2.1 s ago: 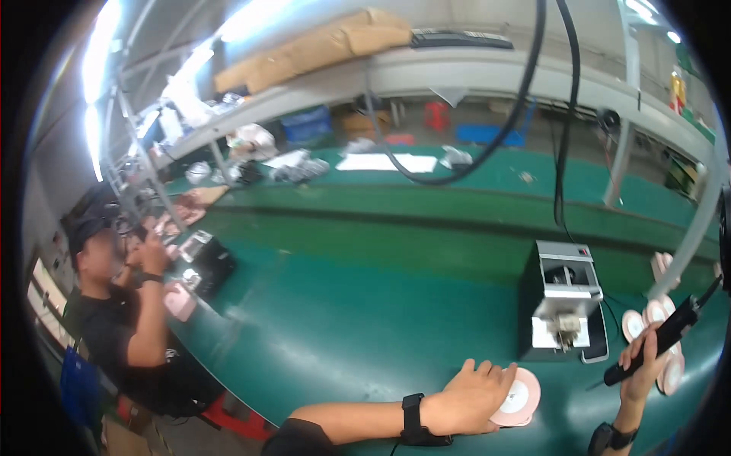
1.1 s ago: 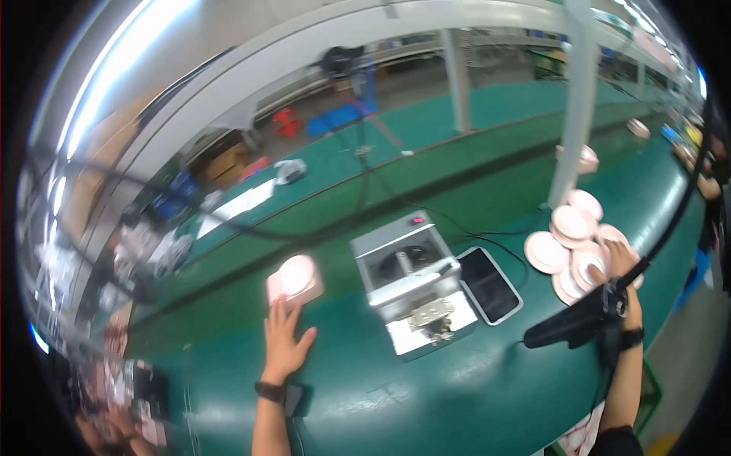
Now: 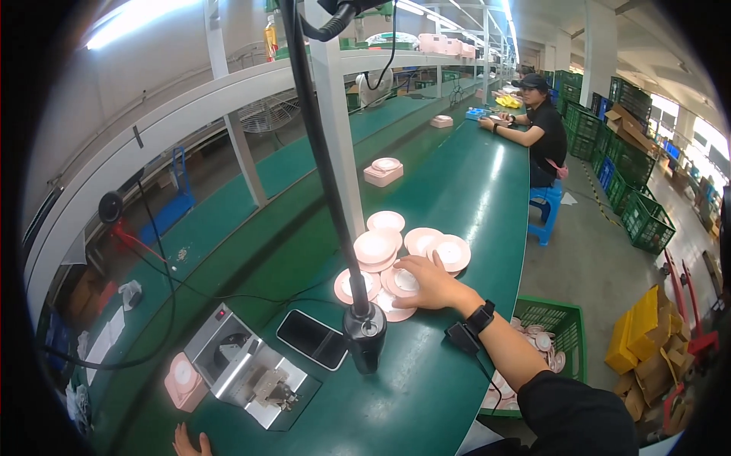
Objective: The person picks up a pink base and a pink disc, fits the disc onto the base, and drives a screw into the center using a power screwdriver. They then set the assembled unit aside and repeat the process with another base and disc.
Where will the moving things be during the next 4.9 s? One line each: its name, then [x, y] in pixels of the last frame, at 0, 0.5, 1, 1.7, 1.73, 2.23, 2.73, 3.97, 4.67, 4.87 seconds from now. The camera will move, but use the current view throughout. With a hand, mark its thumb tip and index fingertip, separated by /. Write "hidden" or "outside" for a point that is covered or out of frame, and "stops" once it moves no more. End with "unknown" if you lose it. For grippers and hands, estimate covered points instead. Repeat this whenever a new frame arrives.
pink disc with white center: [403, 280] [393, 275] [417, 246] [406, 277] [407, 278] [410, 292] [408, 309] [408, 297] [409, 331] [411, 303]
left hand: [202, 436]/[183, 424] [200, 436]/[181, 425] [198, 436]/[183, 427] [198, 444]/[191, 427] [200, 443]/[192, 426] [201, 436]/[182, 424] [202, 436]/[181, 424] [193, 446]/[198, 440] stops
right hand: [396, 302]/[397, 267] [390, 293]/[388, 269] [419, 241]/[412, 234] [409, 257]/[405, 258] [409, 258]/[406, 260] [407, 265]/[410, 271] [394, 297]/[401, 293] [391, 314]/[387, 303] [388, 327]/[383, 315] [390, 315]/[386, 304]

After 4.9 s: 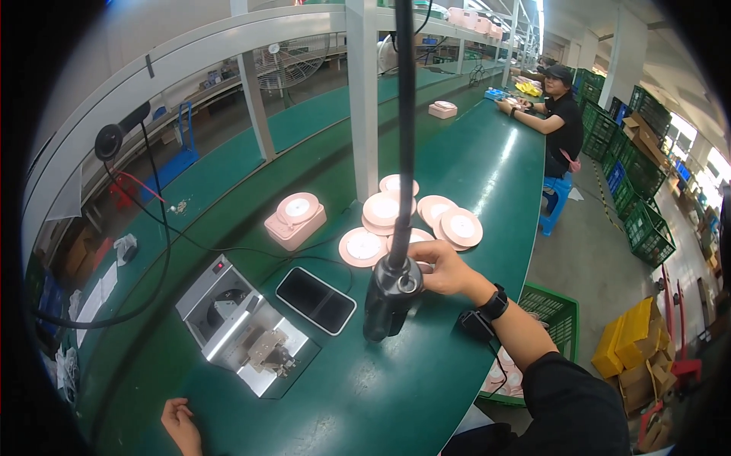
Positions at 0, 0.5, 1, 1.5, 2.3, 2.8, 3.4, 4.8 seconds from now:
pink disc with white center: [424, 271] [420, 275] [422, 279] [415, 284] [411, 309] [411, 281] [410, 280] [477, 244]
left hand: [180, 409]/[185, 403] [177, 410]/[182, 404] [178, 409]/[183, 402] [178, 410]/[183, 404] [177, 410]/[183, 404] [177, 409]/[182, 403] [175, 408]/[181, 402] outside
right hand: [401, 281]/[397, 270] [396, 287]/[394, 273] [402, 279]/[403, 265] [396, 288]/[397, 273] [391, 299]/[391, 285] [394, 293]/[393, 276] [398, 284]/[402, 273] [509, 239]/[502, 229]

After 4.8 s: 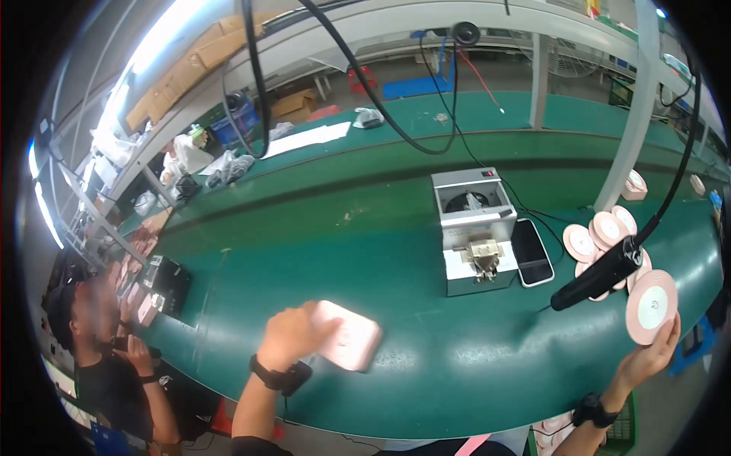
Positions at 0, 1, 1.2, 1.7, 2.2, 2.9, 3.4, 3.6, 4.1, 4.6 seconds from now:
black power screwdriver: [597, 275] [597, 275] [597, 275] [597, 275] [597, 275] [597, 275] [602, 243] [535, 209] [521, 208] [525, 257]
pink disc with white center: [651, 307] [488, 365] [495, 368] [497, 359] [496, 365] [490, 362] [485, 360] [489, 358] [471, 327] [475, 327]
pink rectangular base: [346, 336] [457, 363] [460, 363] [462, 363] [460, 365] [460, 364] [463, 371] [472, 368] [455, 338] [458, 336]
left hand: [339, 325]/[313, 305] [446, 396]/[467, 331] [448, 395]/[469, 328] [451, 395]/[472, 329] [452, 394]/[472, 330] [452, 393]/[471, 330] [463, 400]/[484, 333] [477, 393]/[483, 332] [459, 360]/[455, 307] [462, 360]/[456, 299]
right hand: [670, 322]/[671, 310] [484, 402]/[494, 358] [502, 397]/[518, 360] [494, 386]/[507, 345] [490, 398]/[503, 351] [619, 291]/[635, 261] [625, 235]/[613, 197] [554, 181]/[537, 166] [496, 210]/[505, 212] [491, 270]/[499, 267]

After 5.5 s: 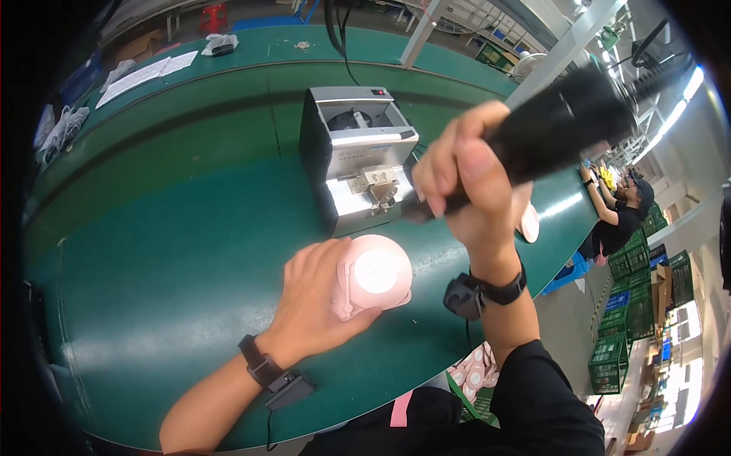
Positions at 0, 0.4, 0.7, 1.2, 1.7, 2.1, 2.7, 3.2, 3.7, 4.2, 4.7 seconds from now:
black power screwdriver: [531, 139] [469, 99] [479, 121] [495, 175] [484, 177] [477, 181] [525, 179] [493, 173] [472, 173] [465, 173] [467, 165]
pink disc with white center: [376, 271] [374, 272] [369, 271] [373, 267] [373, 265] [372, 265] [380, 266] [435, 243] [441, 241] [446, 238] [450, 235]
pink rectangular base: [358, 286] [356, 285] [347, 285] [353, 280] [352, 278] [352, 277] [357, 279] [419, 250] [431, 248] [436, 244] [440, 241]
right hand: [462, 142]/[459, 141] [414, 97]/[419, 106] [426, 124]/[428, 131] [445, 201]/[438, 195] [426, 205]/[426, 199] [410, 217]/[418, 206] [491, 181]/[481, 179] [445, 185]/[450, 182] [423, 200]/[430, 201] [420, 216]/[427, 205] [421, 218]/[427, 204]

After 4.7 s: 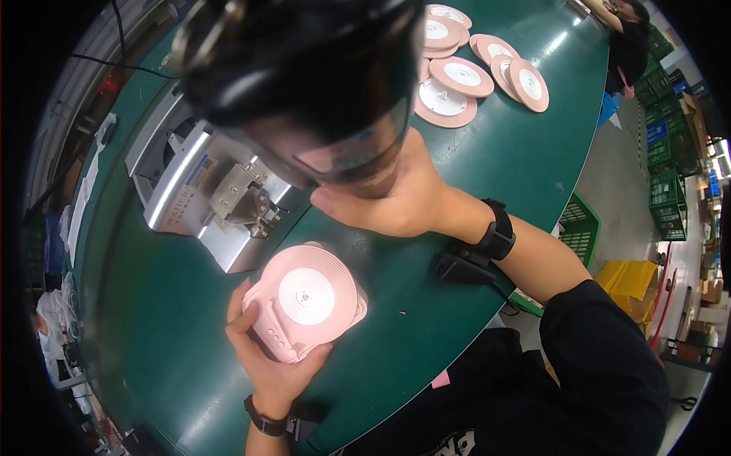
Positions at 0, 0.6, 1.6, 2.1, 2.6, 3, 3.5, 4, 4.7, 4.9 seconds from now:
black power screwdriver: [314, 91] [365, 101] [444, 112] stops
pink disc with white center: [307, 294] [252, 329] [54, 313] stops
pink rectangular base: [291, 318] [236, 356] [62, 332] stops
left hand: [330, 349]/[254, 305] [320, 348]/[245, 294] [164, 310]/[133, 301] [164, 310]/[134, 302] [165, 306]/[136, 299] [165, 305]/[136, 299] [165, 302]/[136, 296] [165, 302]/[137, 295] stops
right hand: [319, 205]/[321, 173] [332, 199]/[337, 180] [396, 243]/[457, 213] [408, 318]/[398, 295] [413, 302]/[400, 298] [412, 289]/[396, 288] [381, 289]/[372, 286] [362, 273]/[351, 271] [359, 264]/[345, 265] [357, 269]/[344, 267]

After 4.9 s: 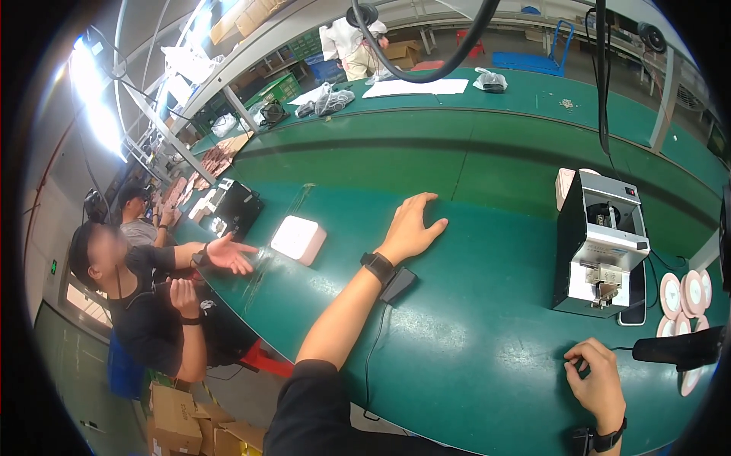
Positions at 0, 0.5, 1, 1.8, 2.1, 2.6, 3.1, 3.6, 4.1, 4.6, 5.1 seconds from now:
black power screwdriver: [680, 348] [680, 348] [680, 348] [680, 348] [680, 348] [680, 348] [680, 348] [683, 338] [689, 323] [678, 255] [646, 355]
pink disc with white center: [690, 380] [690, 380] [690, 380] [690, 362] hidden [563, 385] [550, 379] [553, 378] stops
pink rectangular base: [298, 239] [297, 241] [408, 262] [517, 336] [536, 371] [531, 375] [522, 375] [525, 373] stops
left hand: [441, 222]/[431, 195] [320, 197]/[299, 212] [420, 234]/[402, 199] [484, 319]/[489, 292] [520, 358]/[526, 341] [525, 353]/[533, 345] [524, 350]/[532, 346] [526, 346]/[538, 344] stops
right hand: [570, 367]/[572, 359] [582, 350]/[593, 348] [628, 234]/[636, 223] [679, 367]/[696, 365] unknown

